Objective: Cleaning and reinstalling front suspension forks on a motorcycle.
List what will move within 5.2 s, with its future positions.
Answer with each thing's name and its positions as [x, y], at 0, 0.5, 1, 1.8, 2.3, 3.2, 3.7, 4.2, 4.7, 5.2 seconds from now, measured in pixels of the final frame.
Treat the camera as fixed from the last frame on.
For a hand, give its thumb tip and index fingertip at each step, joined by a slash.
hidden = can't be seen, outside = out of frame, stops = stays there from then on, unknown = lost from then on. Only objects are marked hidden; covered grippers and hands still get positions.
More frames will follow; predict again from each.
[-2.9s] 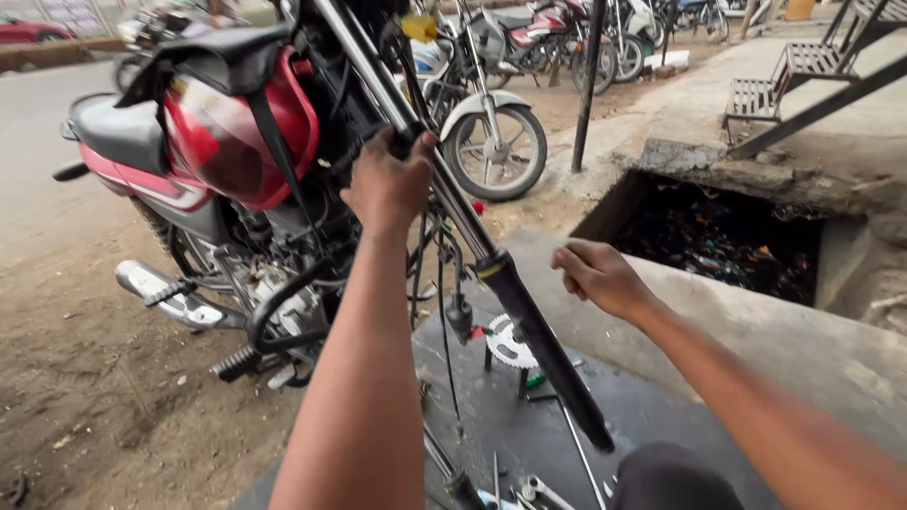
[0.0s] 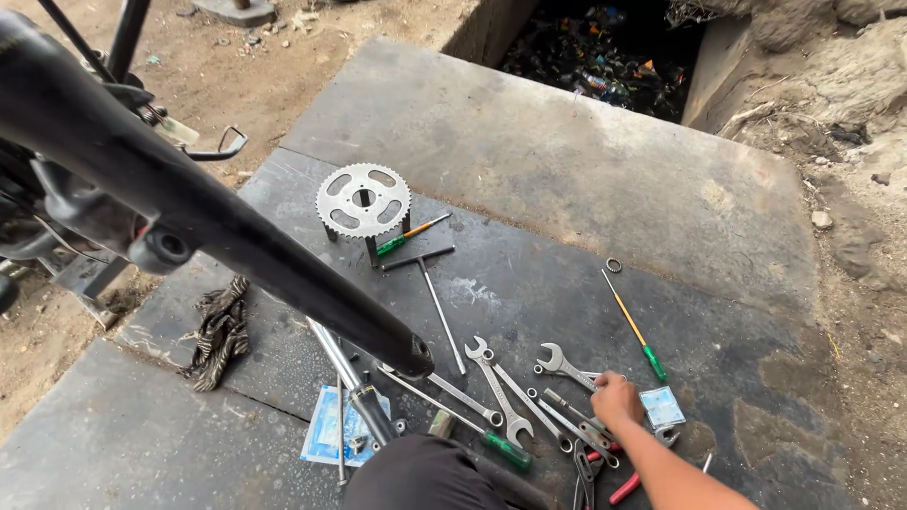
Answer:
steel ring spanner: [578, 418] [548, 406] [482, 314] outside outside outside outside outside outside outside
chrome and black fork leg: hidden hidden [82, 22] outside outside outside outside outside outside outside
right hand: [602, 389]/[600, 380] [554, 427]/[560, 423] unknown

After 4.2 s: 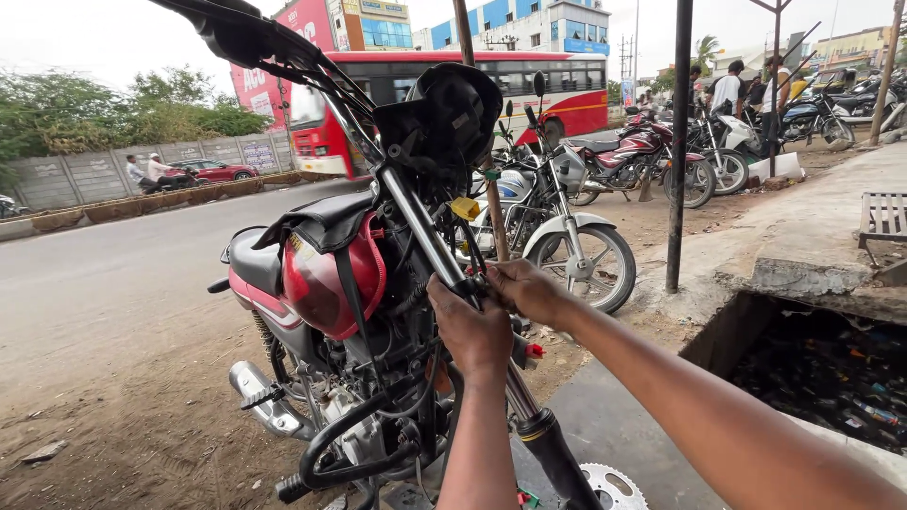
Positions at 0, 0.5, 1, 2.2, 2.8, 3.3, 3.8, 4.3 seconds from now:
steel ring spanner: [496, 283] [490, 277] [486, 274] [510, 267] hidden hidden hidden hidden
chrome and black fork leg: [536, 425] [527, 424] [530, 421] [523, 427] [521, 427] [513, 433] [493, 424] [477, 426]
motorcycle handlebar with black headlight cowl: [439, 120] [439, 120] [439, 120] [439, 120] [439, 120] [439, 120] [401, 130] [372, 135]
left hand: [483, 292]/[435, 272] [475, 298]/[426, 275] [476, 295]/[424, 275] [471, 301]/[422, 278] [463, 306]/[417, 281] [456, 313]/[414, 289] [462, 331]/[403, 311] [447, 377]/[426, 380]
right hand: [480, 273]/[483, 296] [478, 271]/[483, 292] [481, 265]/[485, 287] [504, 280]/[510, 304] unknown

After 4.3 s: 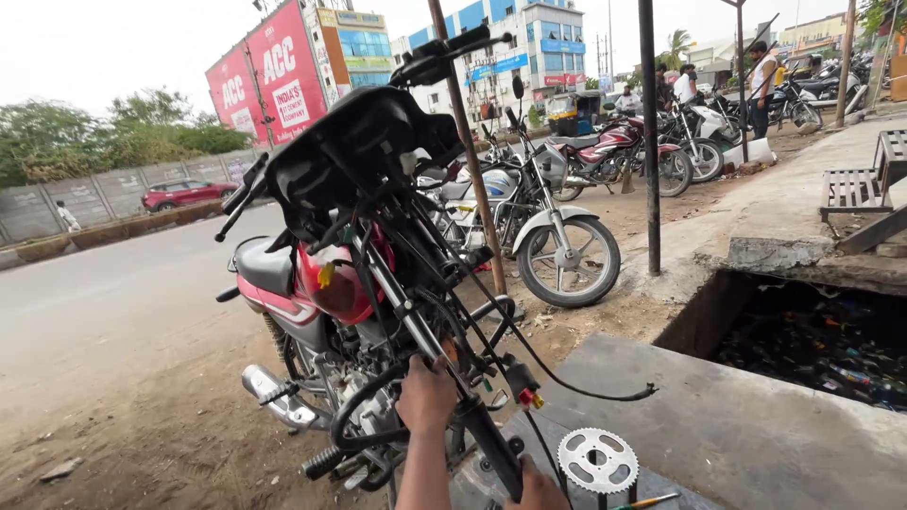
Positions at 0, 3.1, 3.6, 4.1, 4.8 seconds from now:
chrome and black fork leg: [469, 405] [493, 400] stops
motorcycle handlebar with black headlight cowl: [361, 153] [383, 152] stops
left hand: [439, 360]/[421, 365] [491, 346]/[457, 308] [502, 346]/[480, 328] [513, 358]/[514, 372] [513, 356]/[513, 372]

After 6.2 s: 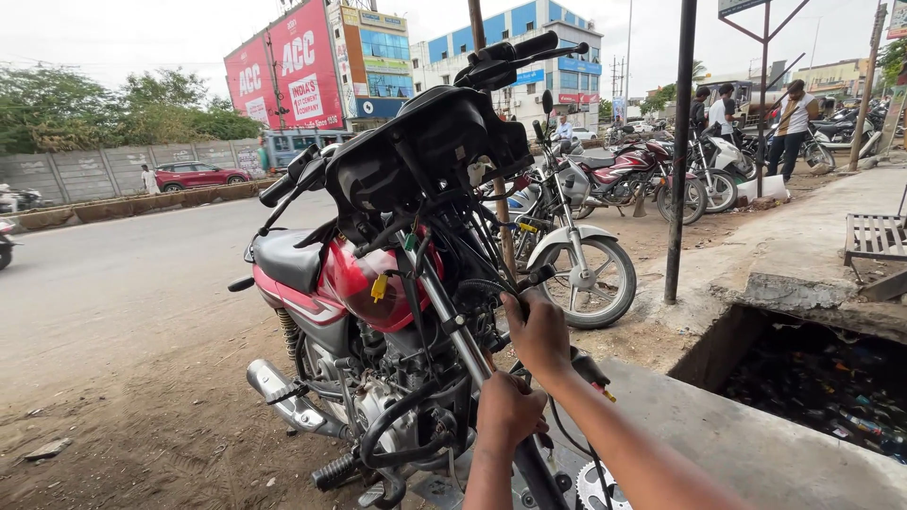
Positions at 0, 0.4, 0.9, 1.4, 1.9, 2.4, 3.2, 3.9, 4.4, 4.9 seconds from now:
chrome and black fork leg: [517, 436] [510, 440] [504, 445] [505, 449] [464, 439] [459, 460] [476, 470] [475, 466] [489, 462] [492, 462]
chrome and black fork leg: hidden hidden hidden outside outside outside outside outside outside [636, 503]
left hand: [537, 393]/[535, 412] [534, 391]/[530, 405] [471, 361]/[471, 350] [467, 363]/[463, 354] [452, 400]/[433, 358] [435, 406]/[433, 379] [455, 410]/[449, 382] [454, 407]/[446, 375] [471, 406]/[459, 374] [474, 404]/[463, 375]
right hand: [503, 294]/[514, 314] [499, 325]/[522, 344] [499, 322]/[518, 329] [498, 349]/[507, 327] outside outside outside unknown

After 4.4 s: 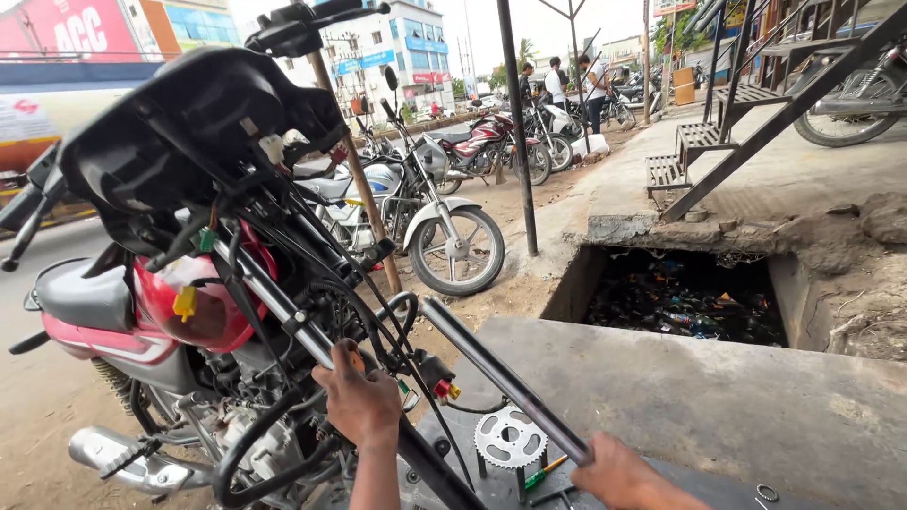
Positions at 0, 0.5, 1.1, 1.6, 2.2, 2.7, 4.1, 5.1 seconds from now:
chrome and black fork leg: [401, 432] [404, 431] [406, 430] [410, 427] [409, 416] [398, 378] [387, 336] [387, 336]
chrome and black fork leg: [581, 455] [553, 425] [564, 402] [534, 394] [531, 382] [535, 351] [508, 307] [476, 290]
motorcycle handlebar with black headlight cowl: [198, 135] [198, 135] [198, 135] [198, 135] [198, 135] [198, 135] [272, 84] [266, 80]
left hand: [370, 379]/[350, 347] [374, 375]/[355, 346] [371, 375]/[353, 345] [375, 371]/[354, 341] [377, 372]/[356, 341] [384, 338]/[355, 318] [333, 138]/[328, 135] [339, 162]/[335, 130]
right hand: [577, 475]/[593, 467] [531, 426]/[550, 435] [529, 411]/[545, 413] [507, 407]/[522, 403] [481, 380]/[494, 372] [466, 356]/[484, 354] [447, 275]/[449, 308] [418, 235]/[425, 271]

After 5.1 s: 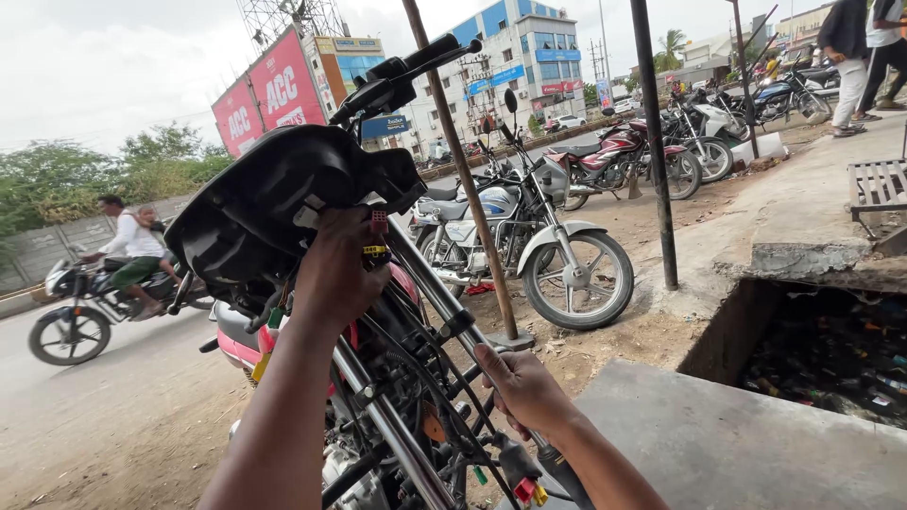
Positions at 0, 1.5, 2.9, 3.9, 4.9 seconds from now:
chrome and black fork leg: [551, 452] [515, 387] [544, 431] [561, 479] [539, 429]
motorcycle handlebar with black headlight cowl: [283, 205] [270, 188] [262, 189] [230, 224] [230, 224]
left hand: [386, 270]/[382, 233] [350, 169]/[351, 154] [305, 221]/[302, 202] [448, 352]/[448, 302] [445, 343]/[427, 333]
right hand: [484, 351]/[494, 392] [482, 356]/[499, 388] [477, 351]/[500, 384] [455, 361]/[484, 348] [490, 380]/[512, 399]

